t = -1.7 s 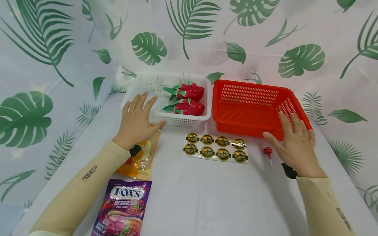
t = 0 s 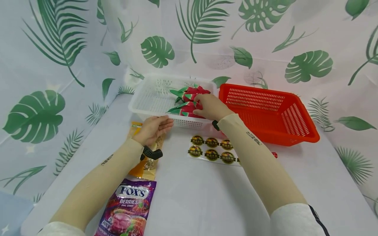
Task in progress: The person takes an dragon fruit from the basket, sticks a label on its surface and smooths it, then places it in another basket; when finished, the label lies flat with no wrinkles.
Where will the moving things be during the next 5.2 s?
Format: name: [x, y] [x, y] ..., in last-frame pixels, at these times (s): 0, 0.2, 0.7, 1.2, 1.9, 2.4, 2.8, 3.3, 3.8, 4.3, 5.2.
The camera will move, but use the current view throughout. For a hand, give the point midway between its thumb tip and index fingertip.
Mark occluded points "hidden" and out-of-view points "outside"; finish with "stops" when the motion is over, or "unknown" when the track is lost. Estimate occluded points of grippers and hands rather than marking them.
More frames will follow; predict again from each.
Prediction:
red dragon fruit: [190, 109] [190, 109] [190, 110] [190, 111] [189, 110] [188, 107] [191, 102] [199, 103] [214, 134] [218, 170] [230, 192]
right hand: [200, 108] [197, 108] [200, 107] [196, 107] [194, 110] [195, 108] [200, 102] [209, 106] [223, 137] [228, 169] [239, 194]

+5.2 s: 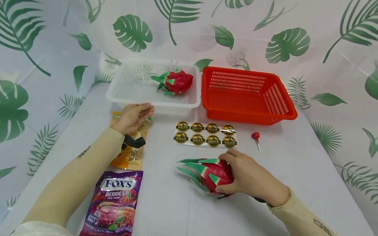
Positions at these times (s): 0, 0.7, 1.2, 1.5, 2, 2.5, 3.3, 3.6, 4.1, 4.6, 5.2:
sheet of gold labels: [205, 134] [205, 134] [205, 134] [205, 134] [205, 134] [207, 135] [214, 138] [214, 139] [214, 139] [214, 139] [211, 138]
round gold and black label: [182, 126] [182, 126] [182, 126] [182, 126] [182, 126] [183, 128] [191, 130] [192, 130] [192, 131] [194, 130] [200, 131]
left hand: [158, 105] [157, 104] [165, 109] [176, 120] [183, 124] [183, 127] [191, 130] [192, 131] [192, 131] [192, 130] [188, 128]
right hand: [224, 176] [217, 178] [223, 164] [227, 158] [231, 154] [229, 149] [205, 130] [200, 126] [198, 127] [200, 127] [207, 127]

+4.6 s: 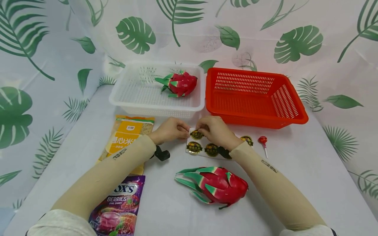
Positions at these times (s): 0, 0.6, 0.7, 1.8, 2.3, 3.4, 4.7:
round gold and black label: [197, 134] [204, 135] [204, 135] [219, 152] [232, 180] [235, 194] [235, 193]
left hand: [196, 134] [192, 131] [191, 131] [219, 152] [229, 179] [230, 189] [231, 191]
right hand: [204, 130] [211, 131] [212, 133] [230, 148] [247, 178] [248, 191] [247, 195]

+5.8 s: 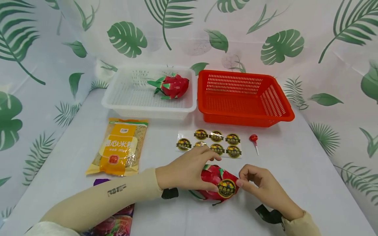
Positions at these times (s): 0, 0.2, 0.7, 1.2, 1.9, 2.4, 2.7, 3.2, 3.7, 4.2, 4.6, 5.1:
red dragon fruit: [215, 182] [217, 183] [218, 183] [217, 174] [223, 118] [234, 102] [237, 98] [239, 97] [240, 97] [239, 99] [239, 98] [235, 99]
round gold and black label: [227, 188] [226, 189] [226, 188] [226, 178] [233, 117] [246, 101] [248, 97] [249, 98] [247, 97] stops
left hand: [224, 177] [224, 181] [221, 181] [221, 171] [228, 116] [241, 98] [245, 93] [247, 94] [245, 96] [243, 98] [241, 98] [245, 93]
right hand: [244, 180] [250, 162] [259, 128] [259, 117] stops

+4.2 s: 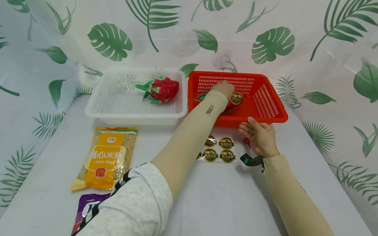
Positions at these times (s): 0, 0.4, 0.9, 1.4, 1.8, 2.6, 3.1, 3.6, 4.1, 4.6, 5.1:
red dragon fruit: [231, 100] [231, 100] [227, 101] [223, 100] stops
left hand: [235, 99] [233, 99] [237, 94] [226, 107] [193, 126] [157, 116] stops
right hand: [251, 118] [252, 118] [252, 118] [253, 121] [247, 117] [197, 96] [175, 85] [166, 83] [166, 88] stops

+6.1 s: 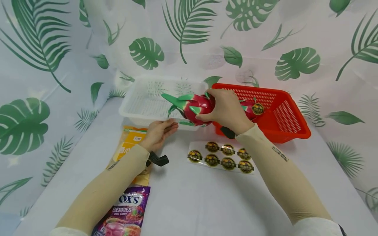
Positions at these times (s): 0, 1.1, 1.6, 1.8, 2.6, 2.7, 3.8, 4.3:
red dragon fruit: [198, 109] [222, 171] [225, 188] [225, 191] stops
left hand: [180, 120] [180, 120] [180, 120] [181, 120] [194, 129] [200, 135] [211, 147] [211, 147]
right hand: [207, 106] [231, 168] [232, 185] [230, 187] [232, 182] [236, 179] [225, 149] [218, 147]

